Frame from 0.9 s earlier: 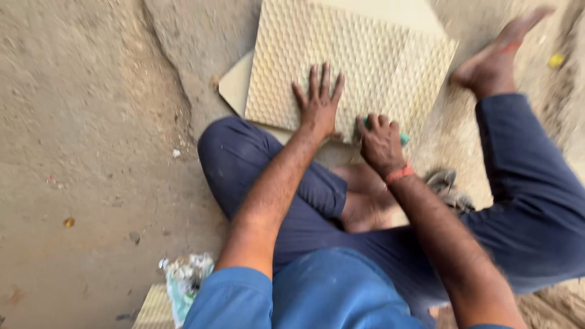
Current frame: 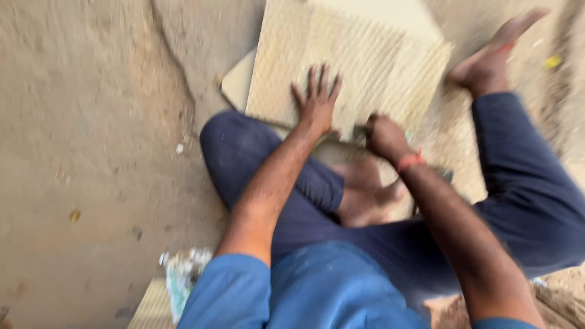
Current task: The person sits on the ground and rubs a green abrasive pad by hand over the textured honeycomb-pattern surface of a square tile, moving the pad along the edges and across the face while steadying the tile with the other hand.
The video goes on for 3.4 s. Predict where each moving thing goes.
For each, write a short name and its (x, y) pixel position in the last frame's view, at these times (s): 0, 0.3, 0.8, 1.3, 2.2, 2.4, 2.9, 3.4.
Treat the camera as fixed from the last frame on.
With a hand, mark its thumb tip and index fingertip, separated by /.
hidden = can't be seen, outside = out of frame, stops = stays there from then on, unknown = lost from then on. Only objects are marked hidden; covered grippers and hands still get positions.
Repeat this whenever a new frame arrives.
green abrasive pad: (379, 133) (382, 131) (379, 134) (378, 127) (377, 131) (378, 130) (375, 126) (372, 123)
right hand: (366, 136)/(358, 125) (368, 132)/(359, 120) (367, 134)/(356, 129) (365, 129)/(357, 124) (364, 135)/(361, 123) (364, 132)/(361, 121) (360, 124)/(362, 120) (354, 115)/(361, 114)

